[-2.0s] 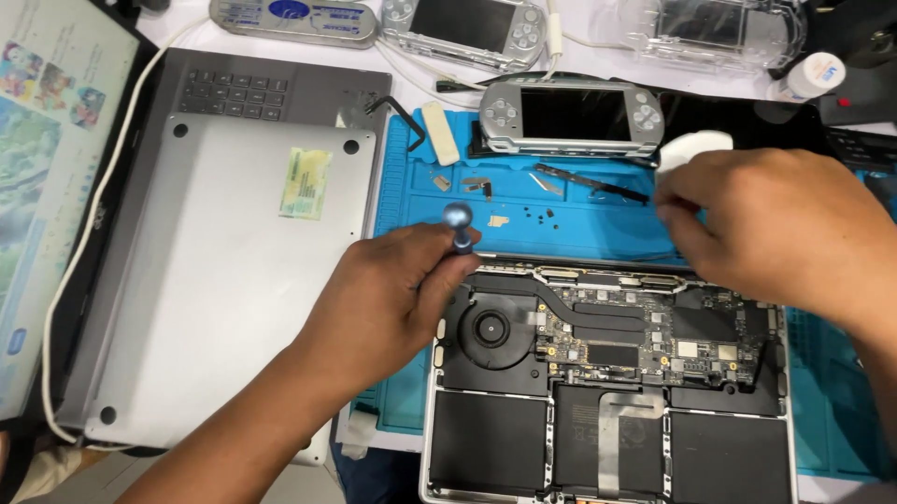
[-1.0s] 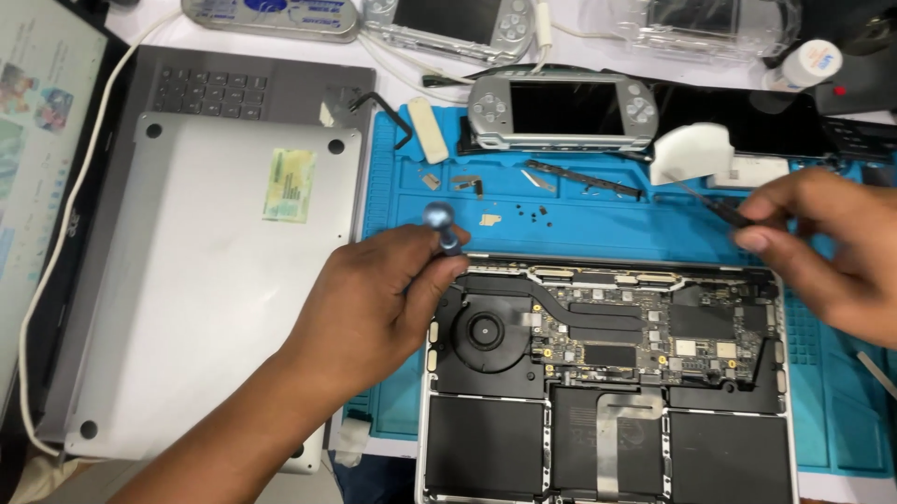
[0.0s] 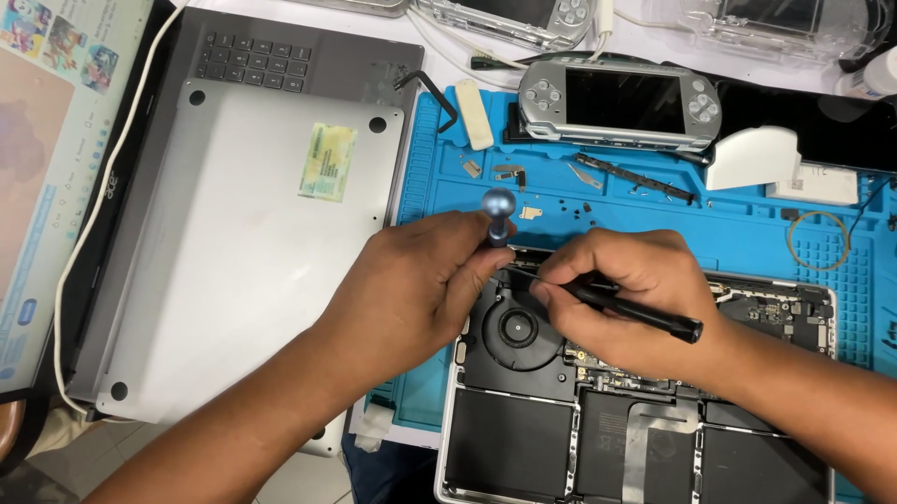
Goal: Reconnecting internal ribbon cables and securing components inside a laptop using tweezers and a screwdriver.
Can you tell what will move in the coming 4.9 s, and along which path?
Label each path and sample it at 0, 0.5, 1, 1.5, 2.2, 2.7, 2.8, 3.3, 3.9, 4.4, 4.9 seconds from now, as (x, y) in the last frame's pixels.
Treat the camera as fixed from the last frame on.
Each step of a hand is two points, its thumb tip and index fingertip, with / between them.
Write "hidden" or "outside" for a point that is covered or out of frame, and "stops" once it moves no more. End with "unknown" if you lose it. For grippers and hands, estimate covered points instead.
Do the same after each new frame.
left hand: (502, 260)/(499, 243) (503, 260)/(501, 242) (503, 261)/(503, 241) (503, 263)/(496, 248) (509, 266)/(518, 226) (508, 265)/(515, 230) (508, 266)/(511, 237) (507, 265)/(506, 248) (507, 266)/(506, 246) (507, 265)/(511, 243) (508, 266)/(505, 249)

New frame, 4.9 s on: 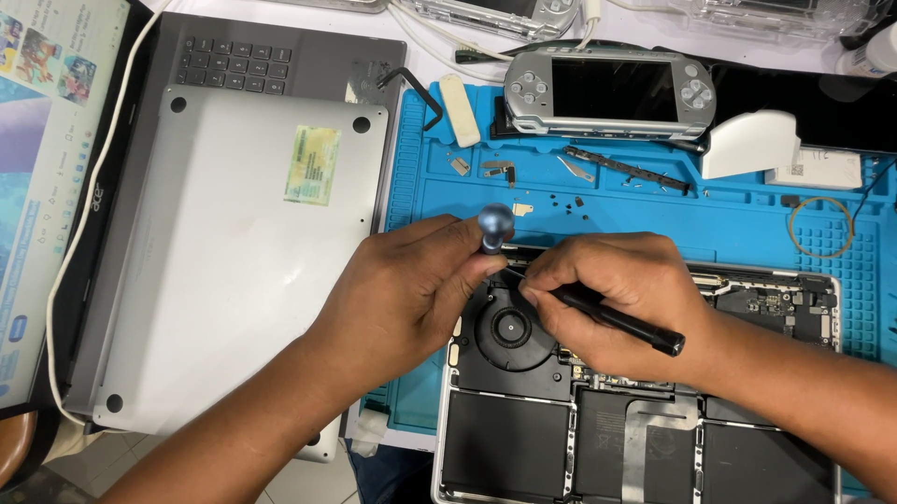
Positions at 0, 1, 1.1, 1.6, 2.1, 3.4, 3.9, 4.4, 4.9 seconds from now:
left hand: (494, 267)/(491, 249) (494, 265)/(496, 247) (494, 264)/(493, 249) (494, 265)/(495, 248) (494, 265)/(497, 248) (493, 266)/(500, 242) stops

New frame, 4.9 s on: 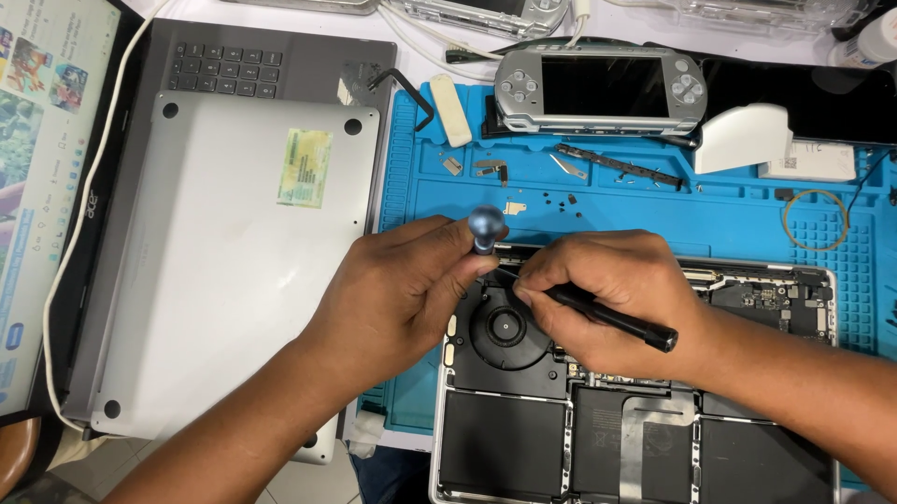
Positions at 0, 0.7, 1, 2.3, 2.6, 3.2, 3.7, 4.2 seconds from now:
blue precision screwdriver: (484, 239) (484, 241) (481, 240) (435, 249) (411, 263) (413, 263) (433, 252) (433, 252)
black screwdriver: (590, 308) (589, 309) (591, 309) (607, 293) (800, 238) hidden hidden outside
left hand: (483, 266)/(496, 236) (484, 265)/(494, 239) (484, 264)/(494, 239) (434, 284)/(428, 243) (418, 297)/(407, 253) (420, 295)/(415, 240) (538, 337)/(536, 283) (605, 355)/(584, 277)
right hand: (524, 292)/(528, 292) (523, 291)/(527, 288) (522, 291)/(529, 292) (523, 283)/(535, 281) (671, 251)/(674, 227) unknown

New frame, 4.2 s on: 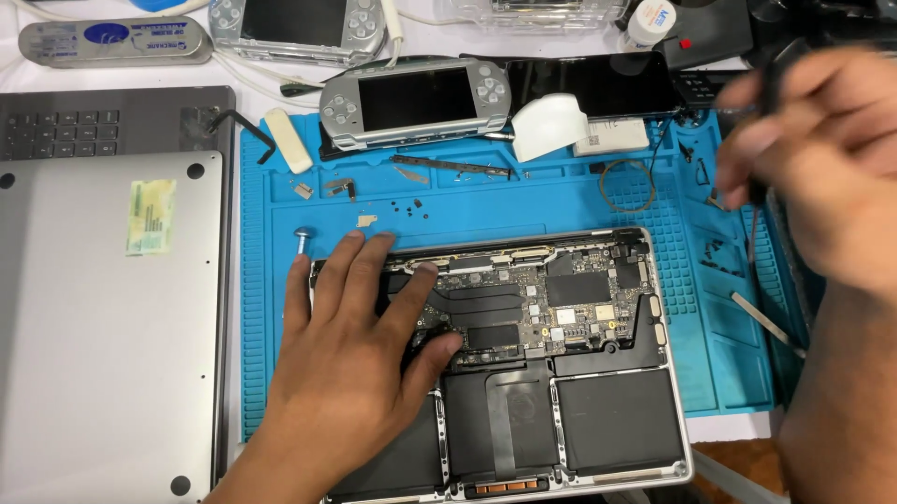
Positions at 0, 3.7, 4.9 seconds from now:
black screwdriver: (764, 133) (637, 215) (637, 215)
left hand: (452, 341)/(428, 273) (374, 425)/(368, 422) (345, 455)/(358, 448)
right hand: (752, 130)/(756, 103) (681, 413)/(667, 412) (687, 381)/(684, 370)

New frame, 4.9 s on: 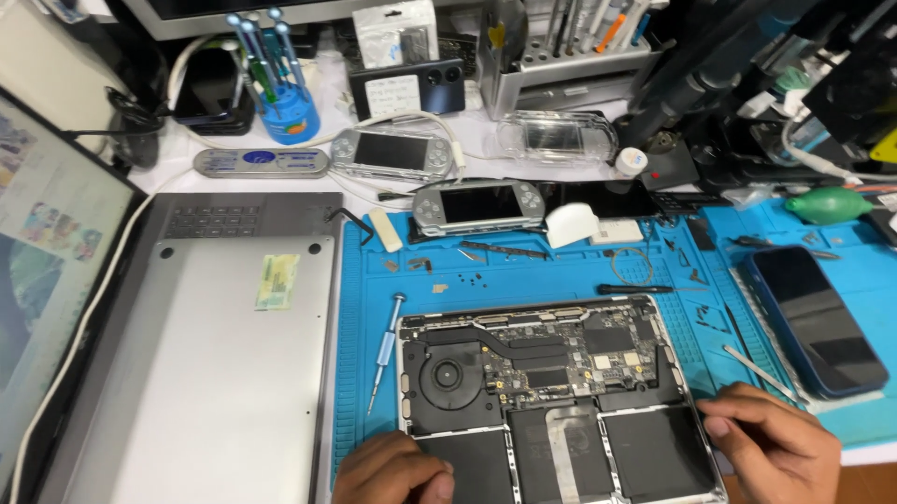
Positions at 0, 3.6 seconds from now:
right hand: (708, 417)/(703, 409) (820, 250)/(801, 234)

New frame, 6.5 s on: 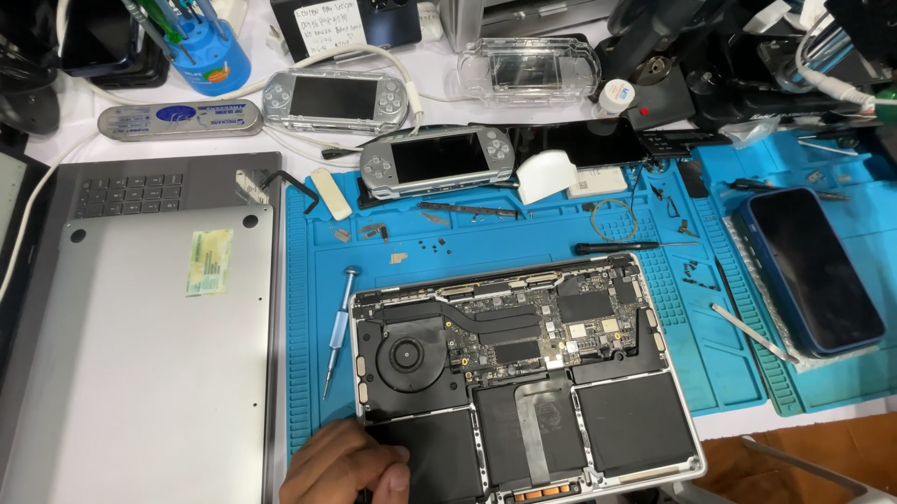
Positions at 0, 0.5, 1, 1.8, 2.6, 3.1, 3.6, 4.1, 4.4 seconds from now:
silver PSP handheld console: (437, 157) (437, 157) (437, 157) (434, 161) (442, 103) (430, 169) stops
black tweezers with silver tips: hidden hidden hidden hidden hidden hidden (477, 98) (535, 114) (511, 222)
left hand: (401, 455)/(405, 455) (404, 453)/(409, 453) (404, 457)/(406, 458) (398, 468)/(398, 472) (398, 468)/(397, 467) stops

